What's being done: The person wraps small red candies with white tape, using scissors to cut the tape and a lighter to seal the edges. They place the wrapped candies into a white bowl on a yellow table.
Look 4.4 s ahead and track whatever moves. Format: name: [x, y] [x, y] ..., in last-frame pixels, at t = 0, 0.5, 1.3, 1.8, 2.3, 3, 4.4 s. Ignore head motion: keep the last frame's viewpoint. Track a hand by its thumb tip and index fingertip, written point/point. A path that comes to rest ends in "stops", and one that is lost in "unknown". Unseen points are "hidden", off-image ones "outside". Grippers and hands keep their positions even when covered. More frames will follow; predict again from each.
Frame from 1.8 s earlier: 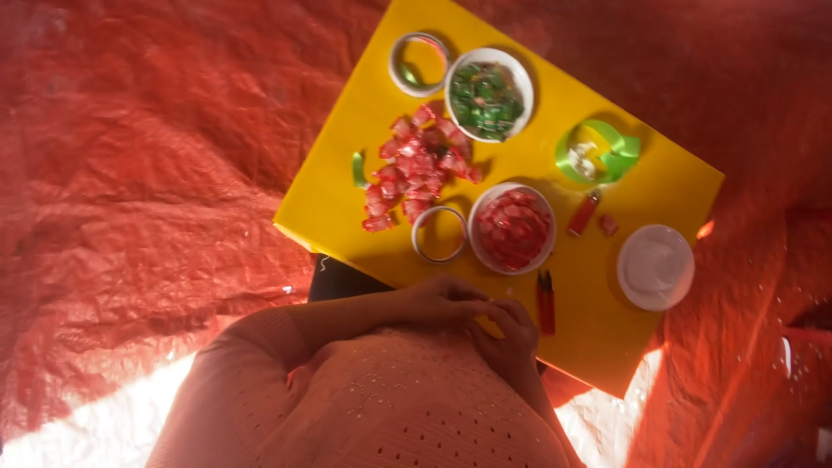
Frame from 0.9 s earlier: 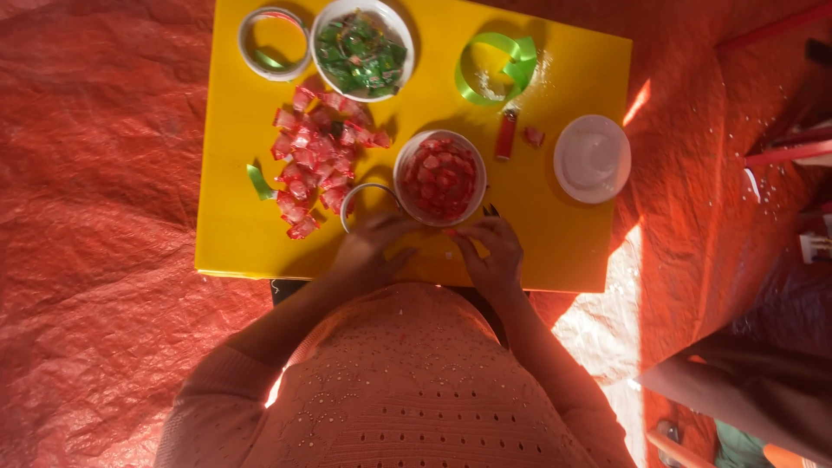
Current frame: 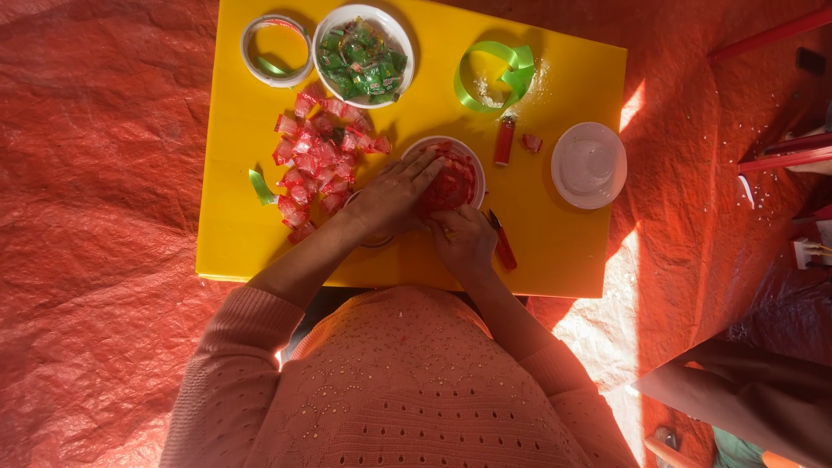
left hand: [425, 231]/[443, 159] [430, 231]/[445, 159] [435, 224]/[447, 159] [438, 224]/[444, 161] [376, 201]/[369, 157] [347, 183]/[351, 173] [391, 216]/[392, 195]
right hand: [432, 214]/[429, 217] [436, 227]/[436, 221] [545, 213]/[592, 203] [548, 216]/[593, 205] [558, 215]/[592, 206] [555, 215]/[584, 205] [554, 213]/[580, 204]

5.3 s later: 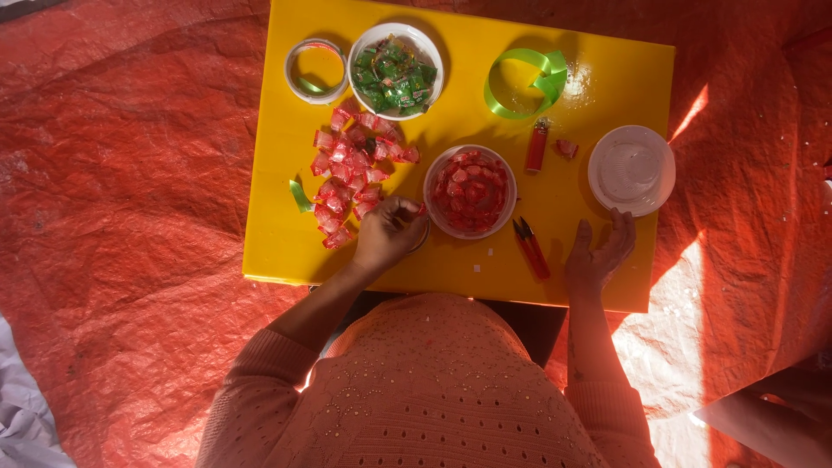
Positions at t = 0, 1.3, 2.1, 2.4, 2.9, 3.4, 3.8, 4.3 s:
small red wrapped candy: [416, 211] [458, 264] [462, 250] [452, 213] [448, 221] hidden hidden hidden
left hand: [424, 219]/[418, 212] [455, 271]/[457, 259] [458, 260]/[456, 242] [428, 241]/[423, 228] [415, 226]/[414, 219] [422, 223]/[422, 195] [434, 216]/[432, 205] [436, 218]/[442, 174]
right hand: [588, 219]/[616, 208] [457, 264]/[459, 253] [471, 247]/[477, 247] [456, 207]/[462, 212] [438, 210]/[447, 218] [437, 205]/[446, 212] [463, 219]/[474, 207] [492, 216]/[533, 172]

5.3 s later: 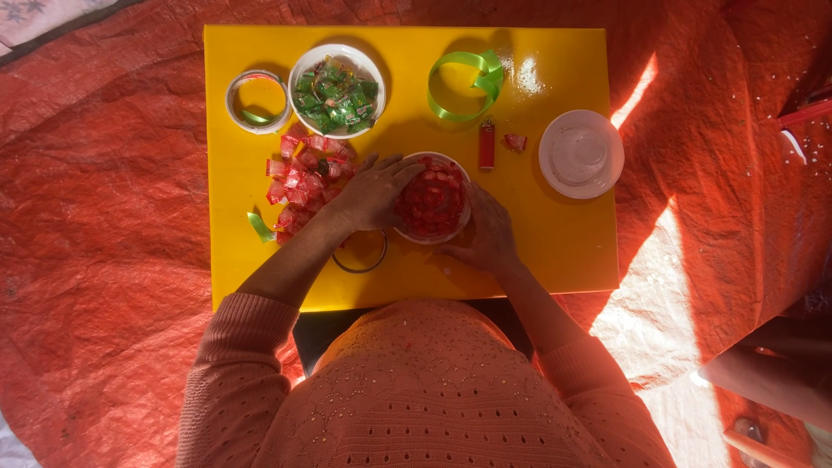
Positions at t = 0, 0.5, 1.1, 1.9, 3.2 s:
thin white tape roll: [359, 244] [359, 244] [359, 244] [427, 268] [552, 238]
left hand: [405, 227]/[422, 166] [402, 232]/[408, 162] [345, 241]/[329, 230] [406, 269]/[404, 264] [334, 209]/[333, 194]
right hand: [435, 251]/[466, 182] [434, 251]/[463, 184] [431, 251]/[471, 184] [447, 262]/[447, 256] [577, 228]/[577, 225]

